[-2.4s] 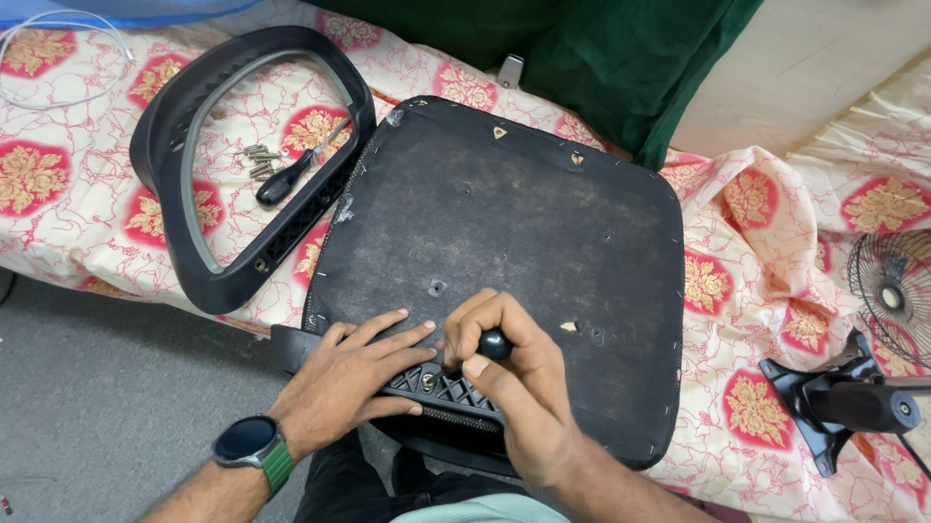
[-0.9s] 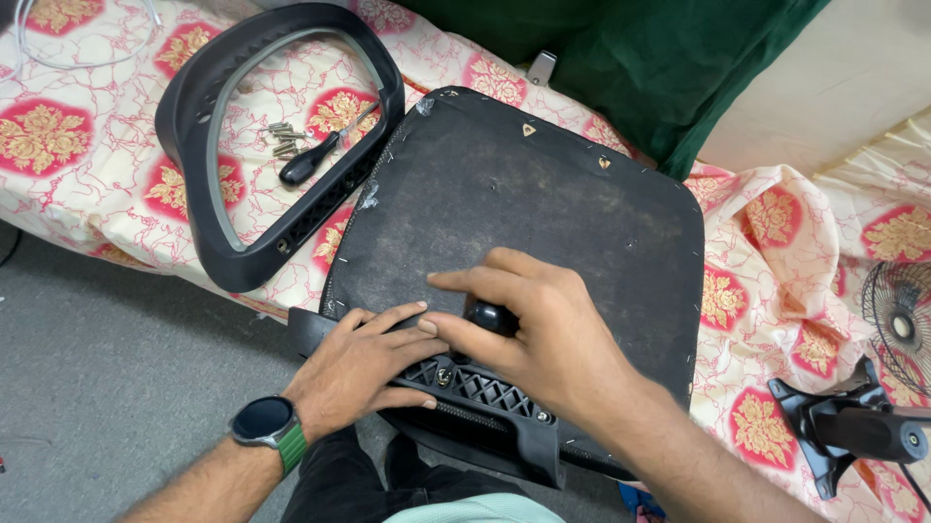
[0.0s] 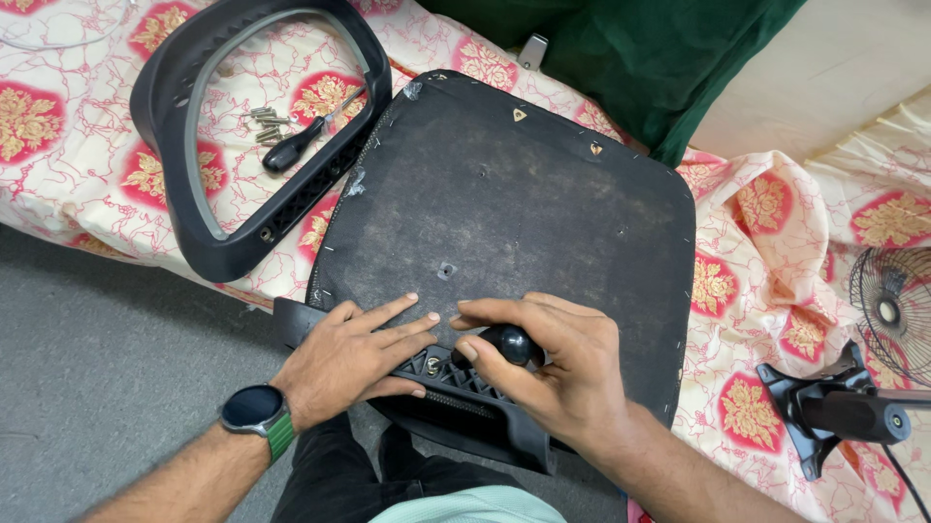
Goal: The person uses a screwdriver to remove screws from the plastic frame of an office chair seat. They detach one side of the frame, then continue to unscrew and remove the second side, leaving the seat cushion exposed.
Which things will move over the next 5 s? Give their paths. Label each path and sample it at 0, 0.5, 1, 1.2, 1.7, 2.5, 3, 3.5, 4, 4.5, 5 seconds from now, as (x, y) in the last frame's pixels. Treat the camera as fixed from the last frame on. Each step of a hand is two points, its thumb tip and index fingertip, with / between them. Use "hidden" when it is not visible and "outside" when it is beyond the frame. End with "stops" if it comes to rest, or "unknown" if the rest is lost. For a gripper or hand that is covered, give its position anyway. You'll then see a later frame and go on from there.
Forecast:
black-handled screwdriver: (503, 344) (498, 320) (484, 314) (489, 319) (492, 340) (474, 333) (452, 354) hidden hidden hidden hidden
left hand: (416, 399)/(435, 336) (418, 394)/(433, 333) (401, 403)/(448, 313) (392, 407)/(452, 308) (393, 408)/(453, 310) (388, 400)/(445, 308) (395, 401)/(437, 309) (399, 406)/(439, 307) (432, 398)/(435, 317) (436, 392)/(442, 346) (426, 378)/(431, 357)
right hand: (462, 347)/(467, 309) (468, 310)/(513, 331) (452, 329)/(522, 323) (456, 341)/(518, 321) (464, 363)/(521, 341) (451, 350)/(520, 376) (459, 374)/(499, 369) (478, 384)/(496, 367) (432, 364)/(482, 364) (466, 388)/(489, 364) (400, 347)/(470, 357)

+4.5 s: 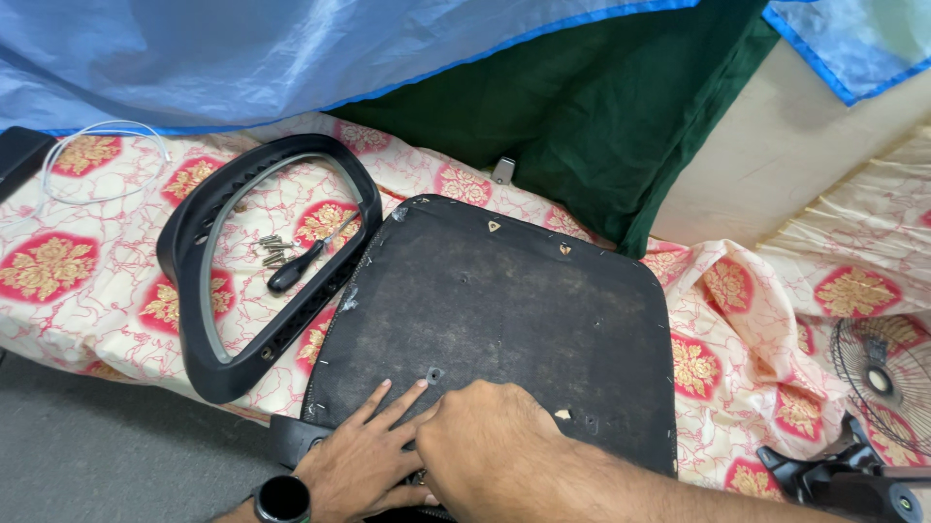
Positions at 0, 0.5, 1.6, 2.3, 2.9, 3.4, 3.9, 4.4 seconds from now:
black-handled screwdriver: hidden hidden (448, 457) hidden hidden (475, 441) (468, 447) (432, 456)
left hand: (434, 502)/(440, 450) (425, 486)/(430, 463) outside/(437, 454) (391, 519)/(447, 426) outside/(436, 429) (395, 517)/(448, 430) (392, 517)/(454, 423) (394, 519)/(411, 464)
right hand: (459, 495)/(482, 467) (393, 457)/(460, 462) (422, 465)/(460, 463) (441, 478)/(466, 475) (383, 431)/(413, 447) (478, 380)/(468, 457) (422, 416)/(447, 483) (423, 389)/(399, 425)

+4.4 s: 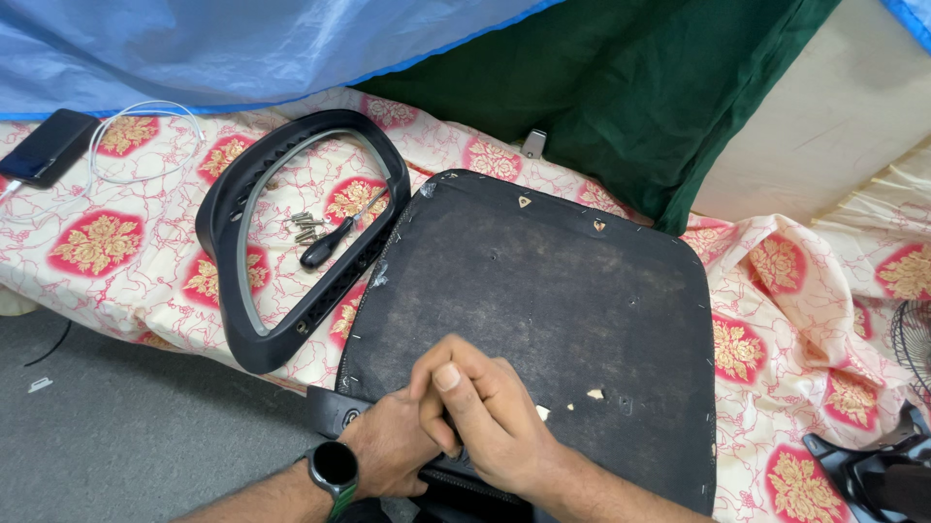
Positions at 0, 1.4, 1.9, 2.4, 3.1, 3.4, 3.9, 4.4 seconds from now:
black-handled screwdriver: (455, 434) (493, 422) (501, 427) (490, 404) (501, 411) (472, 440) (453, 410) hidden
left hand: (419, 491)/(436, 438) (413, 485)/(472, 407) (415, 483)/(470, 413) (419, 472)/(468, 403) (421, 486)/(473, 416) (454, 468)/(473, 410) (424, 480)/(468, 412) (422, 480)/(471, 411)
right hand: (447, 368)/(423, 402) (503, 366)/(481, 438) (457, 399)/(475, 466) (447, 375)/(433, 361) (456, 376)/(462, 439) (407, 451)/(449, 490) (409, 396)/(437, 415) (448, 434)/(480, 429)

